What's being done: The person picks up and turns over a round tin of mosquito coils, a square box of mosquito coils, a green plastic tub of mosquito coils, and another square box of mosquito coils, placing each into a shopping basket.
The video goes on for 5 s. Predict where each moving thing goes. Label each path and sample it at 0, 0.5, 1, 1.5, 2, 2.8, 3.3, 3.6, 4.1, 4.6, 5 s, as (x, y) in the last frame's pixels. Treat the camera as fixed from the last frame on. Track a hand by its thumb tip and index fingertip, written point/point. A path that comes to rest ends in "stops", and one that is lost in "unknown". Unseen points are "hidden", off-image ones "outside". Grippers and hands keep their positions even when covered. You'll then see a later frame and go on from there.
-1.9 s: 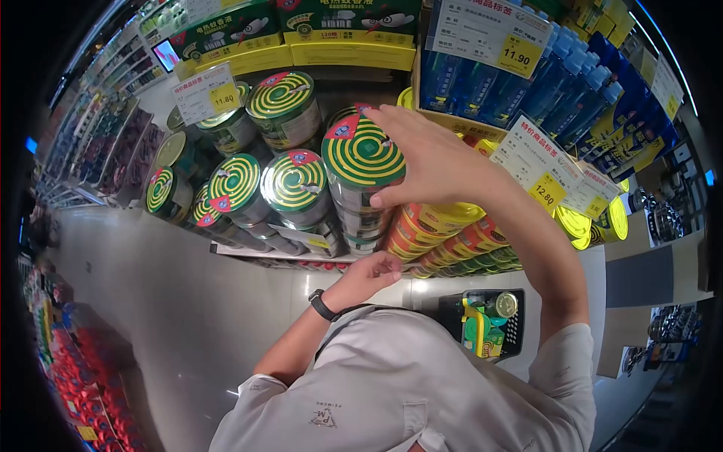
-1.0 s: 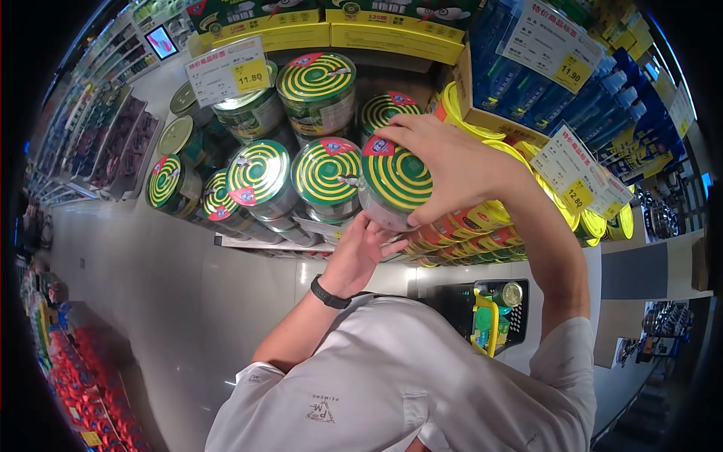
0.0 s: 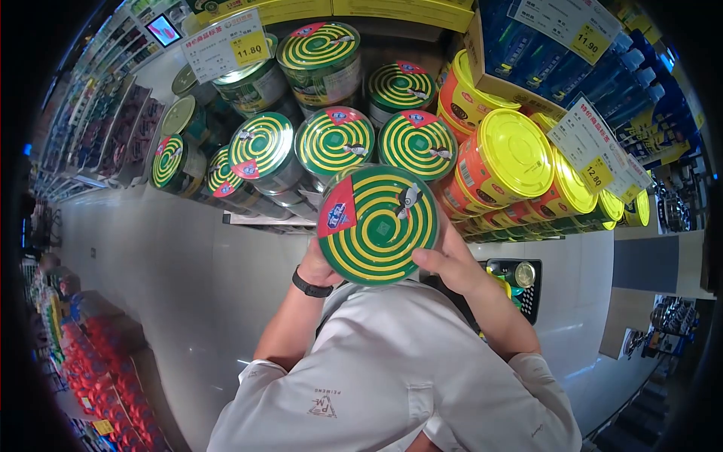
round green mosquito coil tin with yellow spiral lid: (377, 224) (384, 237) (408, 230) (389, 246) (346, 211) (423, 119) (428, 117) (427, 119) (432, 122) stops
left hand: (320, 235)/(360, 207) (339, 248)/(363, 216) (381, 265)/(352, 207) (366, 302)/(335, 208) (295, 231)/(320, 199) (385, 105)/(391, 104) (393, 99)/(407, 98) (395, 107)/(394, 100) (393, 113)/(389, 107) (390, 131)/(381, 115) (382, 202)/(373, 157)
right hand: (415, 256)/(414, 186) (424, 273)/(416, 204) (437, 266)/(434, 224) (411, 294)/(432, 216) (391, 298)/(416, 216) (425, 257)/(424, 231) (418, 244)/(415, 224) (421, 226)/(426, 195) (426, 195)/(433, 184) (434, 179)/(432, 184) (437, 176)/(431, 179)

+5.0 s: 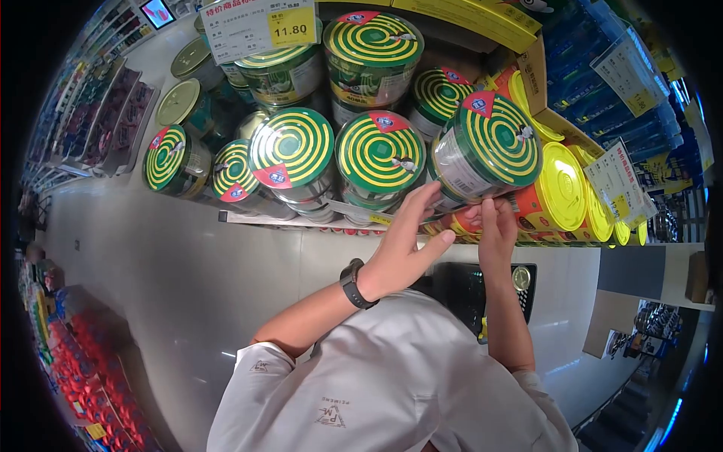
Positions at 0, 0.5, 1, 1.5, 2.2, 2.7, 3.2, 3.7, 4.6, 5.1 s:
round green mosquito coil tin with yellow spiral lid: (488, 147) (488, 147) (496, 146) (475, 143) (471, 137) (471, 132) (472, 134) (471, 135) (483, 145) (491, 142)
left hand: (448, 233)/(438, 181) (411, 257)/(412, 237) (524, 199)/(539, 113) (494, 190)/(527, 133) (501, 198)/(467, 72) (489, 171)/(466, 89) (478, 112)/(479, 102) (465, 96)/(473, 104) (503, 185)/(481, 96) (503, 179)/(485, 95)
right hand: (488, 201)/(480, 202) (489, 210)/(484, 208) (468, 257)/(469, 248) (481, 263)/(483, 251) (478, 252)/(504, 205) (470, 225)/(502, 179) (481, 235)/(516, 183) (487, 200)/(543, 151) (481, 216)/(537, 184) (478, 233)/(532, 196)

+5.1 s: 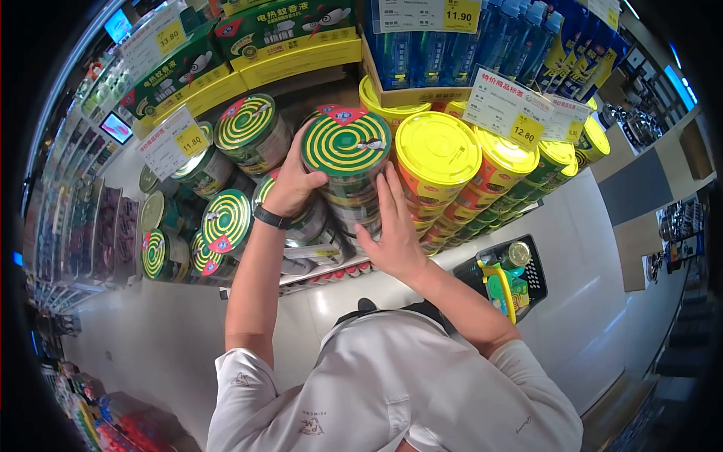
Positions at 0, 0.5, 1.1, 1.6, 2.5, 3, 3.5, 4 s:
dark shopping basket with yellow handle: (504, 280) (504, 280) (528, 282) (533, 285) (517, 294) (501, 313) (487, 337) (490, 352)
left hand: (328, 178)/(320, 120) (337, 174)/(315, 134) (365, 264)/(363, 256) (467, 339)/(461, 324) (470, 361)/(465, 345) (467, 381)/(466, 363) (478, 392)/(474, 383) (494, 396)/(486, 393)
right hand: (363, 227)/(384, 174) (419, 278)/(420, 253) (503, 310)/(509, 303) (504, 314)/(507, 310) (498, 341)/(499, 337) (484, 367)/(487, 361) (491, 390)/(490, 386) (531, 415)/(532, 408)

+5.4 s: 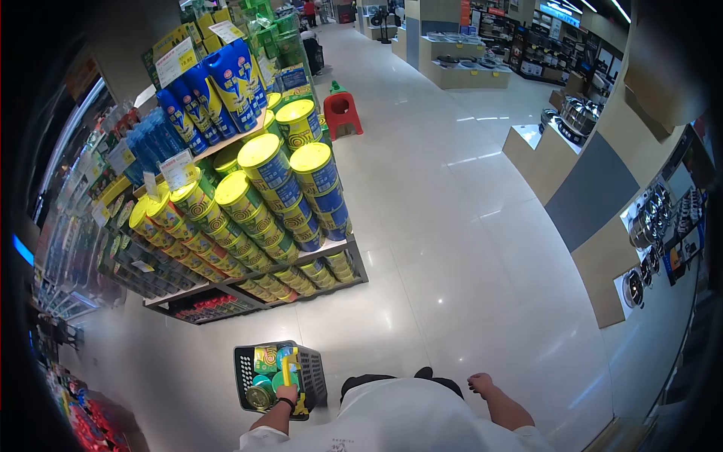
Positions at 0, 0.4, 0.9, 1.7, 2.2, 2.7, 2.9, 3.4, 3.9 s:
dark shopping basket with yellow handle: (278, 376) (306, 375) (331, 355) (378, 299) (393, 274) (394, 249) (396, 231) (407, 192) (415, 192)
left hand: (295, 385)/(292, 389) (322, 369)/(321, 375) (350, 346)/(349, 354) (400, 282)/(398, 293) (407, 254)/(410, 263) (411, 229)/(415, 238) (416, 211)/(419, 219) (438, 169)/(440, 177) (444, 160)/(448, 168)
right hand: (467, 381)/(467, 381) (490, 343)/(491, 345) (488, 286)/(488, 288) (489, 200)/(489, 202) (471, 179)/(471, 183) (443, 140)/(444, 143) (427, 131)/(428, 134) (402, 117)/(403, 119) (374, 128)/(375, 129)

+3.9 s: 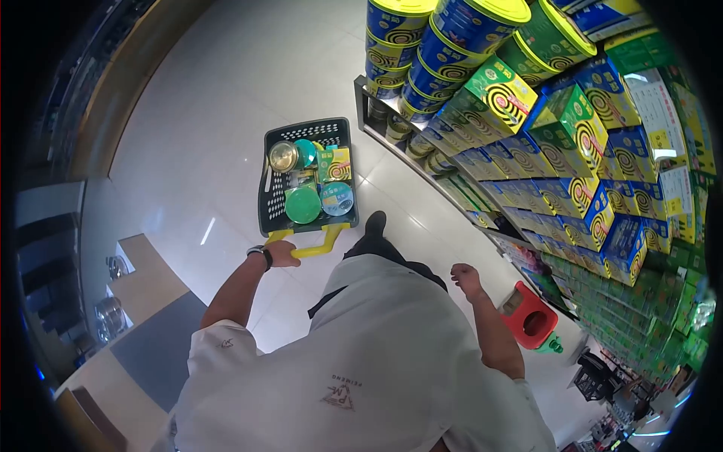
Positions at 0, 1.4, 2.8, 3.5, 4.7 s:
green and yellow square mosquito coil box: (334, 165) (334, 165) (322, 146) (479, 228) (604, 276)
plastic tub with plain green lid: (303, 205) (304, 187) (304, 206) stops
left hand: (297, 259)/(290, 254) (316, 197)/(281, 200) (313, 154)/(298, 155) (413, 197)/(425, 198) (551, 251)/(548, 212)
right hand: (453, 270)/(451, 269) (448, 266)/(448, 264) (424, 247)/(425, 245) (486, 236)/(483, 203) (593, 262)/(569, 237)

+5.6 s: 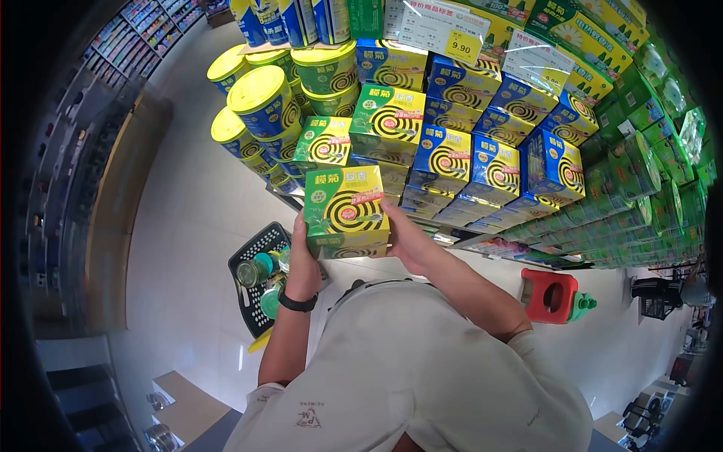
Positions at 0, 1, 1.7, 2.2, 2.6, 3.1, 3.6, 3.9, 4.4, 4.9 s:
dark shopping basket with yellow handle: (269, 279) (269, 279) (269, 279) (269, 279) (269, 279) (269, 279) (273, 276) (276, 287) (296, 322) (299, 327)
green and yellow square mosquito coil box: (346, 210) (311, 138) (317, 128) stops
left hand: (298, 218)/(317, 203) (257, 150)/(285, 141) (268, 136)/(291, 143) (275, 142)/(294, 146) (277, 145)/(295, 144) (322, 284)/(312, 281) (296, 322)/(292, 320) (301, 335)/(300, 337) (327, 379)/(323, 379) (316, 360)/(307, 364)
right hand: (384, 198)/(363, 211) (334, 168)/(345, 152) (334, 167)/(343, 172) (343, 161)/(349, 170) (344, 162)/(349, 171) (417, 271)/(423, 273) (436, 270)/(441, 271) (432, 273)/(434, 275) (451, 281)/(454, 283) (411, 278)/(414, 281)

